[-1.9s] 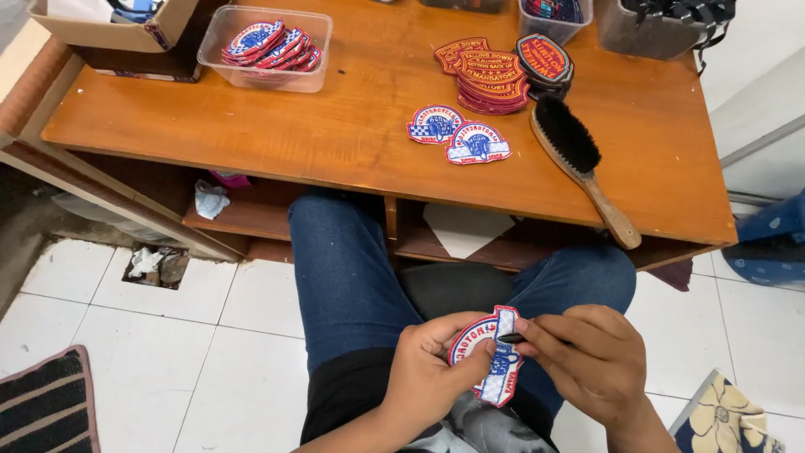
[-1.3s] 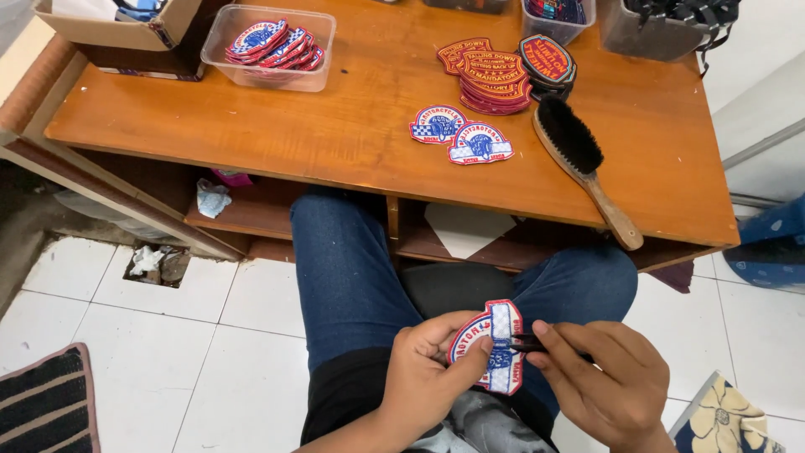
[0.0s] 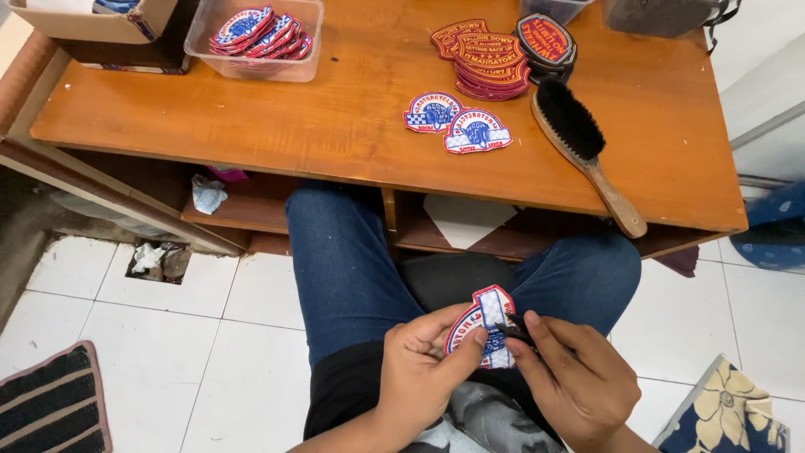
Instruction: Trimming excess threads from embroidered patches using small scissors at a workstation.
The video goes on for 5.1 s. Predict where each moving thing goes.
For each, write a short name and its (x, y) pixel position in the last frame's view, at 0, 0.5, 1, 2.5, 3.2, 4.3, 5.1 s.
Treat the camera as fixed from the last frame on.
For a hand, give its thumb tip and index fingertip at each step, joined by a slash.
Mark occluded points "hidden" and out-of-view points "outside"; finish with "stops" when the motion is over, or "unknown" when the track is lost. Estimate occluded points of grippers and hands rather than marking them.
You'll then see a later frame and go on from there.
red, white and blue motorcycle patch: (485, 330) (486, 327) (483, 326) (483, 323) (481, 320) (474, 340) (476, 359)
small black thread snips: (517, 331) (516, 329) (514, 325) (503, 323) (506, 320) (495, 333) (493, 344)
left hand: (483, 334)/(488, 310) (482, 331)/(487, 307) (481, 328)/(487, 305) (479, 326)/(486, 310) (476, 323)/(483, 301) (465, 310)/(468, 330) (479, 319)/(462, 351)
right hand: (512, 336)/(531, 317) (511, 333)/(530, 313) (509, 331)/(528, 314) (504, 332)/(514, 314) (507, 329)/(517, 312) (492, 343)/(500, 320) (502, 350)/(501, 334)

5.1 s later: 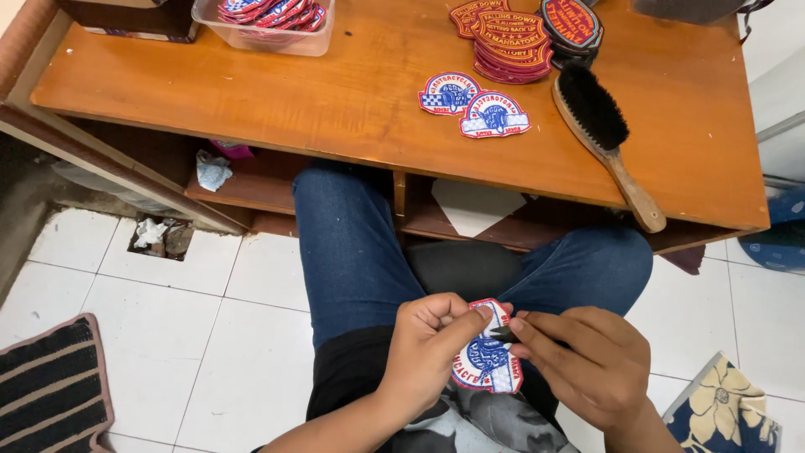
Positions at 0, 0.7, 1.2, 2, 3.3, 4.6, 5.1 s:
red, white and blue motorcycle patch: (487, 349) (487, 348) (495, 335) (492, 323) (490, 319) (498, 321) (489, 306)
small black thread snips: (506, 335) (508, 334) (558, 358) (520, 361) (553, 341) (551, 324) (546, 305)
left hand: (491, 309)/(474, 341) (494, 309)/(476, 340) (488, 301)/(473, 337) (482, 299)/(474, 331) (479, 293)/(486, 312) (497, 315)/(510, 300) (474, 298)/(494, 296)
right hand: (514, 341)/(515, 325) (514, 342)/(516, 329) (522, 398)/(542, 327) (540, 335)/(501, 315) (529, 335)/(530, 344) (513, 320)/(518, 316) (525, 298)/(504, 299)

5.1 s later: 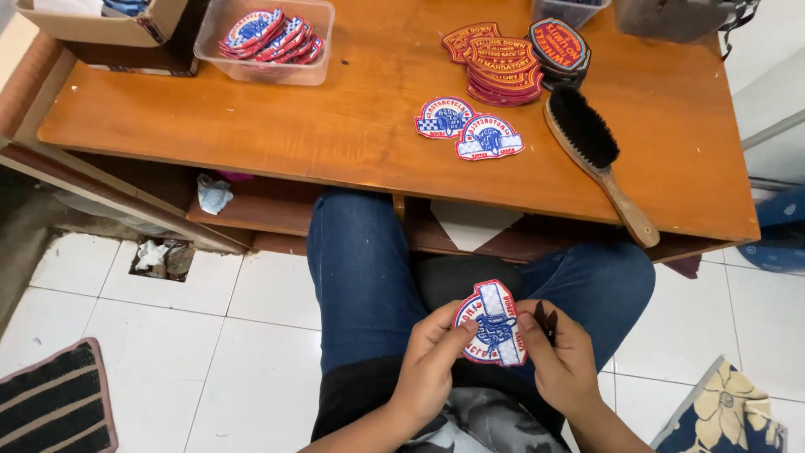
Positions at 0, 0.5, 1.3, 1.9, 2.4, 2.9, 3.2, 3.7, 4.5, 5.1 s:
red, white and blue motorcycle patch: (491, 326) (494, 331) (506, 343) (502, 350) (506, 367) (504, 380) stops
small black thread snips: (546, 322) (543, 341) (550, 343) (552, 348) (565, 371) (531, 361) (531, 360) (530, 358) (520, 354) (518, 351)
left hand: (475, 319)/(495, 317) (490, 320)/(487, 301) (482, 328)/(489, 337) (489, 341)/(502, 338) (494, 353)/(504, 345) (504, 365)/(511, 359) (504, 364)/(512, 360) (502, 362)/(511, 356) stops
right hand: (525, 316)/(505, 317) (514, 334)/(514, 334) (525, 341)/(523, 349) (526, 348)/(517, 352) (551, 370)/(552, 335) (524, 361)/(536, 342) (524, 362)/(533, 343) (525, 365)/(532, 337) (518, 359)/(527, 345) (518, 355)/(524, 343)

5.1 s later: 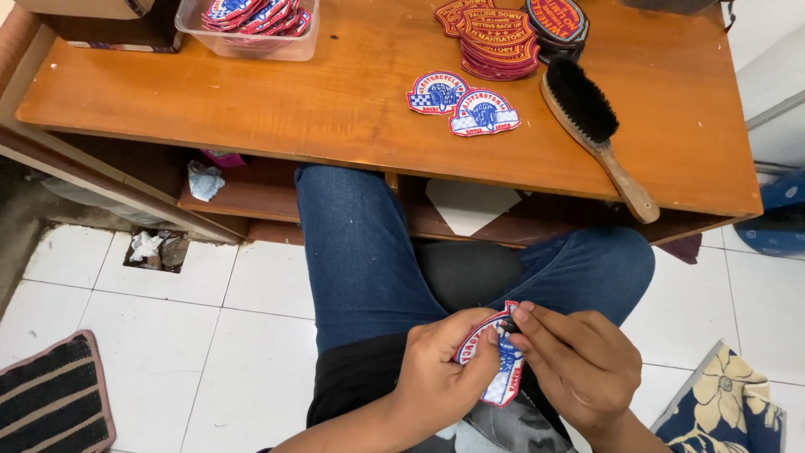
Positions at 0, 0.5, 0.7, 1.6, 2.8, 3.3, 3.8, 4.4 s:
red, white and blue motorcycle patch: (496, 352) (497, 351) (497, 352) (503, 367) (501, 360) (503, 356) (504, 359) (501, 343)
small black thread snips: (513, 326) (512, 325) (513, 326) (543, 334) (563, 322) (560, 315) (562, 318) (577, 331)
left hand: (496, 331)/(506, 325) (494, 331)/(507, 325) (496, 331)/(507, 328) (503, 327)/(502, 357) (497, 329)/(514, 329) (505, 335)/(511, 334) (524, 345)/(510, 344) (495, 324)/(501, 327)
right hand: (513, 331)/(520, 318) (513, 327)/(519, 321) (513, 327)/(521, 324) (507, 334)/(512, 329) (531, 315)/(523, 322) (532, 308)/(522, 319) (534, 311)/(524, 322) (579, 339)/(568, 331)

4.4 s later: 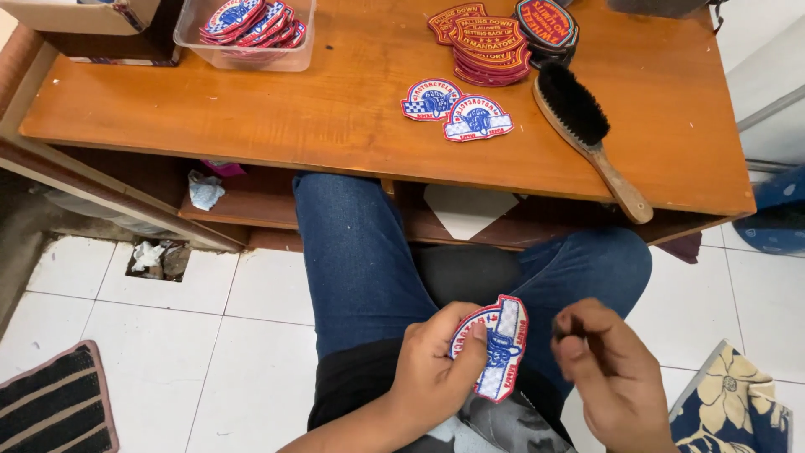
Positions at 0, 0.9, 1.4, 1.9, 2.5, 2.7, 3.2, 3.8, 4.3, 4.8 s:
red, white and blue motorcycle patch: (493, 346) (492, 347) (492, 346) (492, 344) (493, 344) (494, 344) (493, 343) (491, 347) (495, 349) (493, 376)
small black thread snips: (569, 332) (530, 380) (528, 377) (524, 369) (524, 367) (523, 367) (522, 361) (533, 360) (559, 319) (572, 346)
right hand: (571, 340)/(560, 333) (508, 360)/(505, 355) (505, 357)/(506, 352) (504, 357)/(507, 354) (505, 355)/(507, 350) (504, 354)/(504, 349) (505, 352)/(511, 356) (542, 348)/(518, 336) (553, 324)/(545, 292) (525, 366)/(528, 338)

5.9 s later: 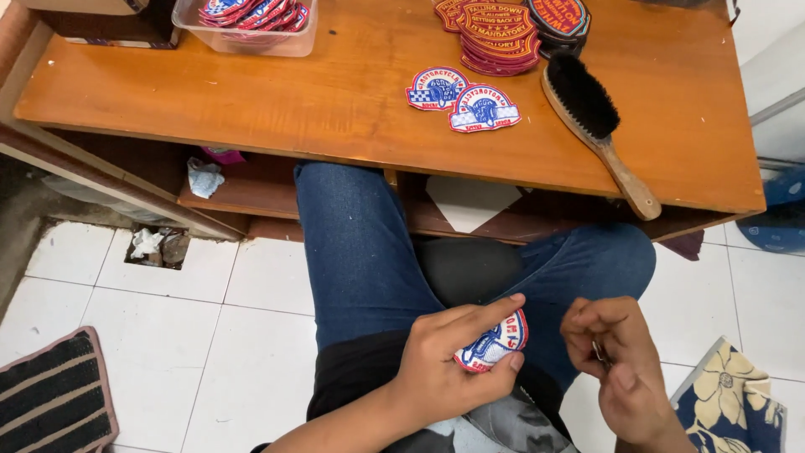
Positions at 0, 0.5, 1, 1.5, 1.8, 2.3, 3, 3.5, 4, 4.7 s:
red, white and blue motorcycle patch: (492, 341) (498, 354) (502, 361) (502, 356) (502, 356) (501, 356) (500, 353) (501, 354) (499, 349) (499, 346)
small black thread snips: (600, 351) (577, 336) (534, 353) (531, 347) (531, 345) (533, 346) (540, 344) (531, 342) (561, 334) (571, 346)
left hand: (520, 354)/(522, 302) (513, 363)/(531, 325) (511, 362)/(533, 328) (514, 355)/(529, 321) (510, 356)/(530, 325) (512, 354)/(530, 323) (509, 354)/(526, 319) (509, 355)/(529, 323) (514, 347)/(526, 310) (523, 346)/(530, 310)
right hand: (618, 361)/(576, 327) (605, 353)/(549, 316) (559, 332)/(557, 343) (557, 324)/(562, 348) (559, 319)/(563, 349) (564, 322)/(567, 350) (572, 318)/(576, 355) (558, 315)/(569, 353) (517, 342)/(527, 334) (524, 346)/(522, 336)

